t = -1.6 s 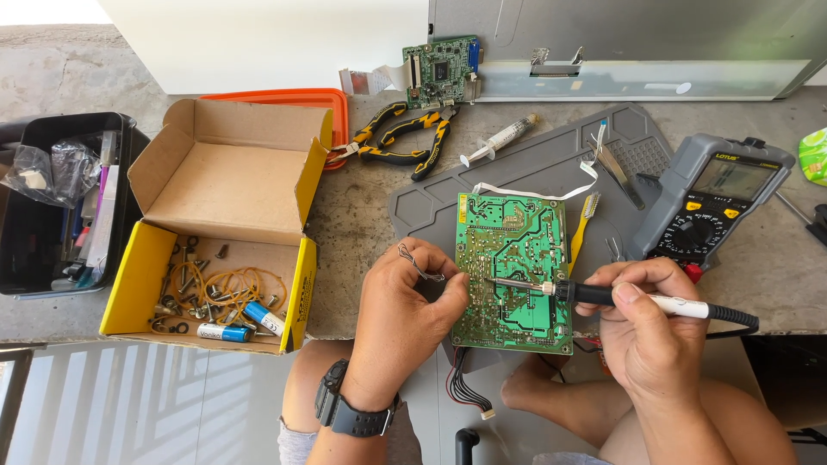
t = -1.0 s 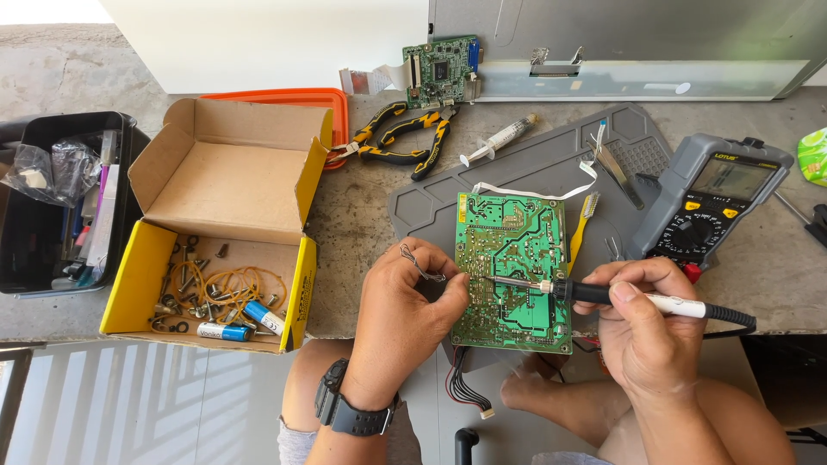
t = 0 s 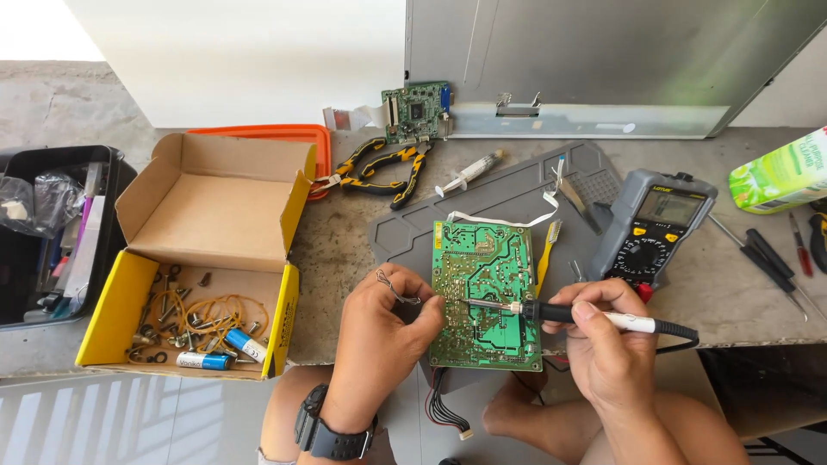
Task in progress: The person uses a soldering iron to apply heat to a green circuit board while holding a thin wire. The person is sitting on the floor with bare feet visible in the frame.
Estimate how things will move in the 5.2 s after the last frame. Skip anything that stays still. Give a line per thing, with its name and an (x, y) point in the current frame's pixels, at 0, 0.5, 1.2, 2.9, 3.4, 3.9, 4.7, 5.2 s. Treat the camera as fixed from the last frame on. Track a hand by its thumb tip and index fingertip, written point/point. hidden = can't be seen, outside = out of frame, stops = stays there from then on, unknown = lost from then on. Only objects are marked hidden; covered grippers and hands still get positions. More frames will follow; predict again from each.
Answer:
black and white soldering iron: (572, 314) (610, 288) (597, 316) outside outside (644, 433) (637, 413) (625, 394)
thin solder wire: (395, 293) (372, 295) hidden (374, 371) hidden hidden (608, 450) (563, 426)
left hand: (435, 302)/(428, 311) (417, 289)/(413, 298) (351, 372)/(350, 324) (381, 394)/(379, 395) outside/(408, 443) unknown
right hand: (582, 307)/(578, 307) (627, 299)/(627, 283) (611, 325)/(606, 308) outside unknown

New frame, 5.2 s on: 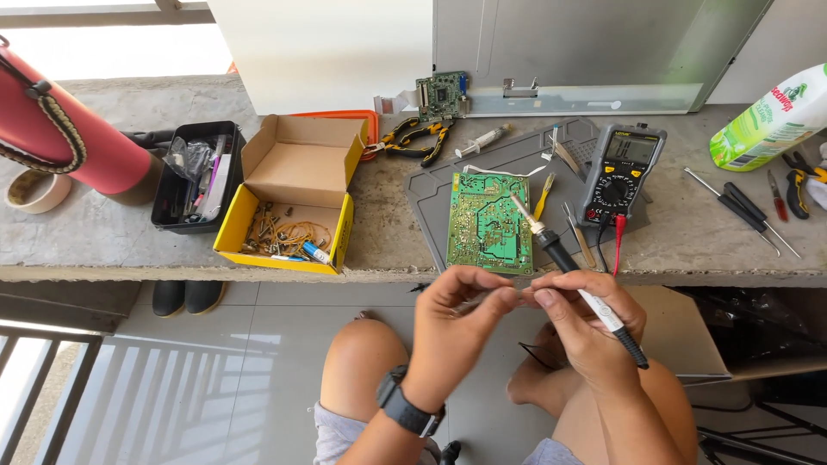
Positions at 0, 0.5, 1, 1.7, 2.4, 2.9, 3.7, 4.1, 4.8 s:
black and white soldering iron: (571, 271) (553, 281) (568, 281) (535, 290) (538, 270) (555, 259) (595, 232) (607, 224) (568, 233)
thin solder wire: (523, 293) (516, 308) (497, 309) (503, 319) (511, 279) (521, 269) (414, 236) (422, 203) (429, 211)
left hand: (514, 295)/(499, 293) (516, 374)/(517, 319) (481, 305)/(481, 325) (505, 325)/(505, 343) (499, 293)/(495, 306) (504, 272)/(501, 282) (431, 233)/(433, 242) (440, 203)/(438, 207) (438, 210)/(432, 222)
right hand: (544, 296)/(558, 285) (531, 307)/(542, 298) (538, 313)/(553, 302) (516, 321)/(522, 310) (530, 299)/(526, 286) (532, 284)/(542, 272) (607, 248)/(590, 237) (610, 232)/(609, 218) (573, 229)/(570, 226)

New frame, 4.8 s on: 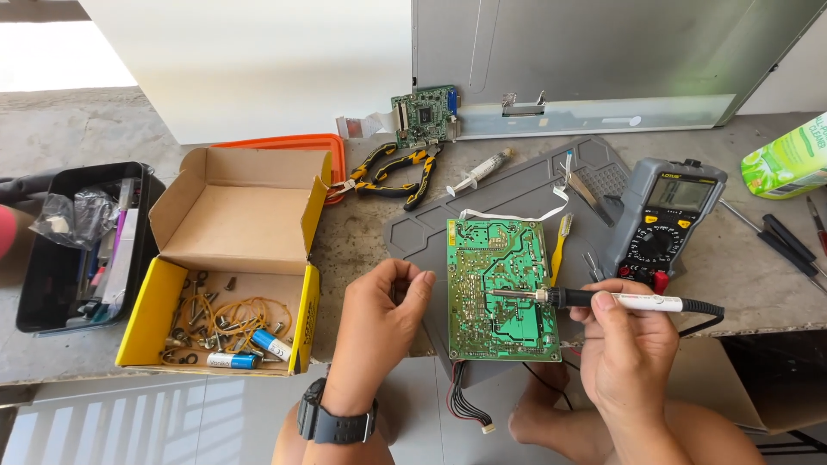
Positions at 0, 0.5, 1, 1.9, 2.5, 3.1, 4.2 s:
thin solder wire: (416, 278) (449, 277) (456, 283) (459, 289) (459, 289) (454, 285) (460, 292)
left hand: (429, 276)/(422, 293) (441, 274)/(431, 293) (443, 283)/(435, 300) (444, 287)/(436, 302) (445, 286)/(436, 302) (441, 280)/(434, 297) (446, 289)/(437, 304)

